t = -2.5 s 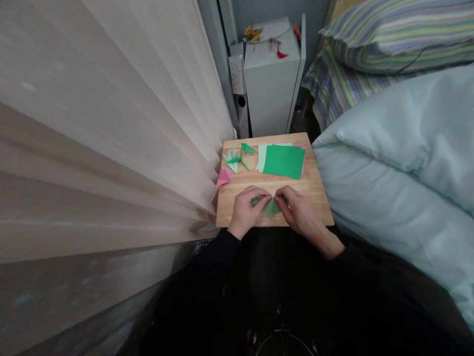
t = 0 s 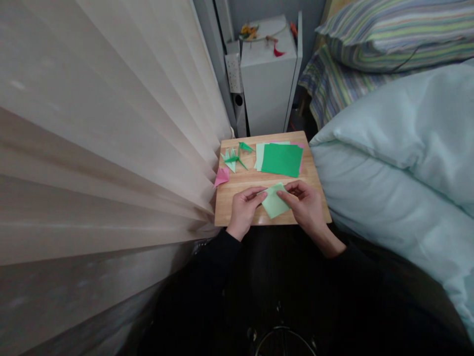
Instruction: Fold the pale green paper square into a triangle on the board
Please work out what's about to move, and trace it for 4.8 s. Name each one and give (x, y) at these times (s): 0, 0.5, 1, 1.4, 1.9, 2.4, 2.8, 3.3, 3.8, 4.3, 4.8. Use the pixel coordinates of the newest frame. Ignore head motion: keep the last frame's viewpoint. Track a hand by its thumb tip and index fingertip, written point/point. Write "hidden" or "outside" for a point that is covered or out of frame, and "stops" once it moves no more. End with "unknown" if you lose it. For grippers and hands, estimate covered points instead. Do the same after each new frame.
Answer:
pale green folding paper: (275, 201) (275, 202) (276, 201) (278, 210) (280, 203) (278, 205) (278, 208) (275, 208) (272, 204) (273, 202) (269, 202)
left hand: (269, 194)/(267, 189) (269, 194)/(266, 190) (265, 194)/(264, 193) (272, 203)/(268, 205) (274, 201)/(268, 203) (278, 204)/(273, 202) (277, 203)/(273, 202) (276, 203)/(271, 201) (272, 197)/(265, 196) (271, 197)/(266, 198) (266, 195)/(261, 196)
right hand: (277, 191)/(284, 192) (278, 189)/(280, 192) (280, 189)/(281, 192) (273, 196)/(276, 199) (278, 192)/(285, 180) (277, 198)/(280, 190) (276, 197)/(280, 190) (277, 198)/(280, 190) (279, 196)/(283, 189) (276, 199)/(279, 203) (274, 201)/(279, 207)

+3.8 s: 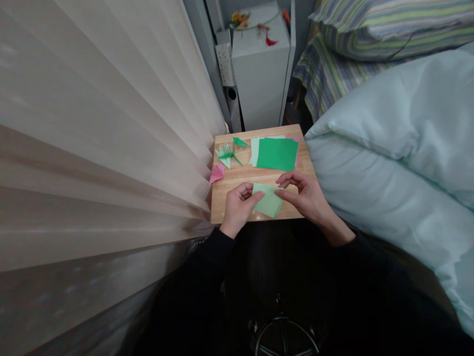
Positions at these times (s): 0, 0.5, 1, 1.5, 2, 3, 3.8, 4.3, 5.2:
pale green folding paper: (267, 200) (268, 198) (264, 198) (269, 201) (272, 206) (254, 187) (266, 200) (269, 202) (273, 208)
left hand: (267, 192)/(260, 192) (266, 192)/(262, 194) (261, 190)/(256, 192) (259, 190)/(257, 192) (268, 198)/(263, 198) (243, 183)/(241, 184) (263, 196)/(261, 194) (265, 198)/(263, 197) (271, 202)/(268, 202)
right hand: (274, 191)/(278, 184) (271, 194)/(274, 198) (269, 196)/(275, 202) (267, 198)/(267, 197) (264, 199)/(271, 203) (269, 192)/(271, 186) (269, 191)/(274, 186) (273, 193)/(273, 197) (274, 192)/(272, 195)

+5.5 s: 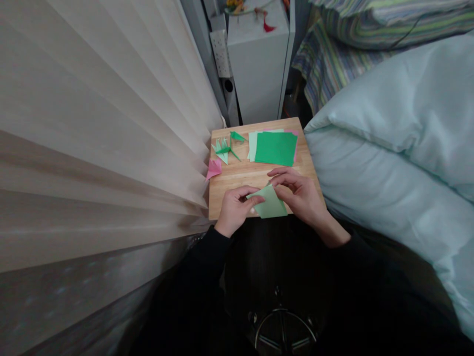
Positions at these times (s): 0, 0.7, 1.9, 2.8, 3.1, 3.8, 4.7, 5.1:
pale green folding paper: (270, 203) (267, 206) (260, 204) (261, 213) (263, 205) (270, 199) (274, 213) (271, 206)
left hand: (269, 198)/(265, 196) (267, 197)/(264, 202) (264, 194)/(259, 197) (269, 201)/(263, 200) (268, 202)/(257, 190) (263, 198)/(255, 189) (266, 205)/(263, 195) (262, 203)/(258, 194)
right hand: (271, 188)/(270, 191) (269, 191)/(271, 184) (266, 195)/(270, 190) (267, 201)/(268, 203) (268, 198)/(269, 198) (270, 199)/(268, 199) (266, 207)/(267, 201) (269, 204)/(272, 206)

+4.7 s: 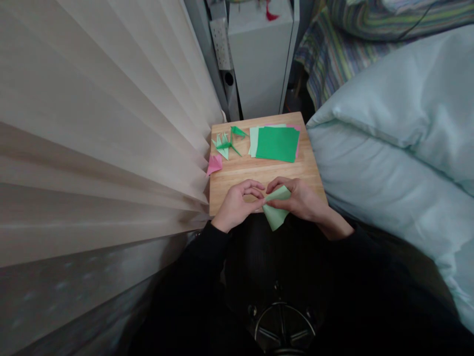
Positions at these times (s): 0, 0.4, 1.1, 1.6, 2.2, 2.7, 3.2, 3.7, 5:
pale green folding paper: (276, 209) (273, 202) (271, 192) (277, 208) (279, 203) (283, 205) (280, 209) (273, 200) (275, 209)
left hand: (268, 201)/(265, 191) (263, 199)/(259, 189) (260, 197)/(256, 189) (277, 208)/(268, 206) (272, 196)/(269, 192) (270, 192)/(270, 193) (272, 196)/(269, 198) (263, 189)/(262, 192) (269, 208)/(269, 190)
right hand: (267, 203)/(269, 197) (271, 200)/(273, 202) (286, 182)/(291, 183) (273, 188)/(278, 191) (276, 189)/(277, 194) (275, 191)/(277, 194) (268, 199)/(270, 202) (272, 200)/(272, 200) (275, 193)/(269, 183)

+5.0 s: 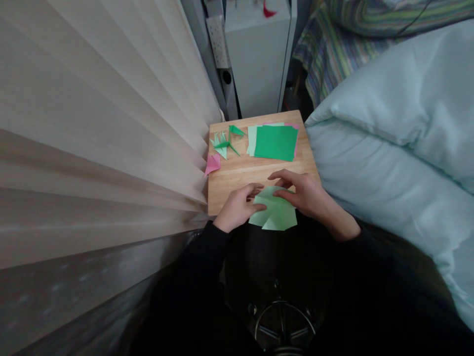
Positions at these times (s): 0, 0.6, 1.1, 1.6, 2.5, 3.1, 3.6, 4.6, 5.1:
pale green folding paper: (273, 209) (274, 204) (273, 173) (260, 175) (257, 179) (261, 184) (262, 180) (260, 184) (268, 203)
left hand: (267, 208)/(267, 190) (266, 204)/(271, 196) (244, 173)/(253, 176) (253, 178)/(247, 170) (255, 184)/(247, 173) (255, 184)/(249, 173) unknown
right hand: (274, 192)/(267, 182) (275, 188)/(276, 175) (290, 168)/(299, 155) (279, 175)/(297, 166) (272, 181)/(290, 164) (278, 176)/(288, 173) (274, 187)/(276, 167) (275, 186)/(277, 179) (266, 189)/(265, 194)

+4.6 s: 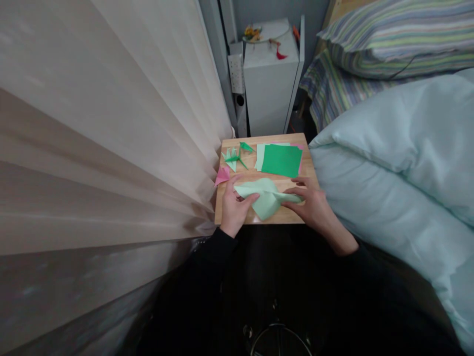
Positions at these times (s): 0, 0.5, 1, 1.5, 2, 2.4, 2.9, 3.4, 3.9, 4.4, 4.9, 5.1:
pale green folding paper: (267, 197) (274, 215) (273, 220) (268, 222) (270, 230) (272, 226) (284, 221) (270, 209) (272, 216) stops
left hand: (262, 194)/(244, 176) (269, 199)/(265, 196) (268, 198)/(263, 202) (253, 190)/(249, 199) (269, 216)/(271, 216) (268, 215)/(273, 216) (281, 213)/(275, 217) (271, 200)/(267, 202) (269, 197)/(266, 201) (256, 190)/(252, 191) (252, 188)/(249, 189) (249, 187)/(246, 188)
right hand: (280, 200)/(282, 193) (272, 202)/(271, 206) (270, 205)/(270, 210) (268, 208)/(269, 213) (271, 217)/(271, 222) (280, 211)/(280, 216) (278, 198)/(282, 200) (276, 206)/(280, 199) (274, 203)/(276, 207) (274, 205)/(277, 210) stops

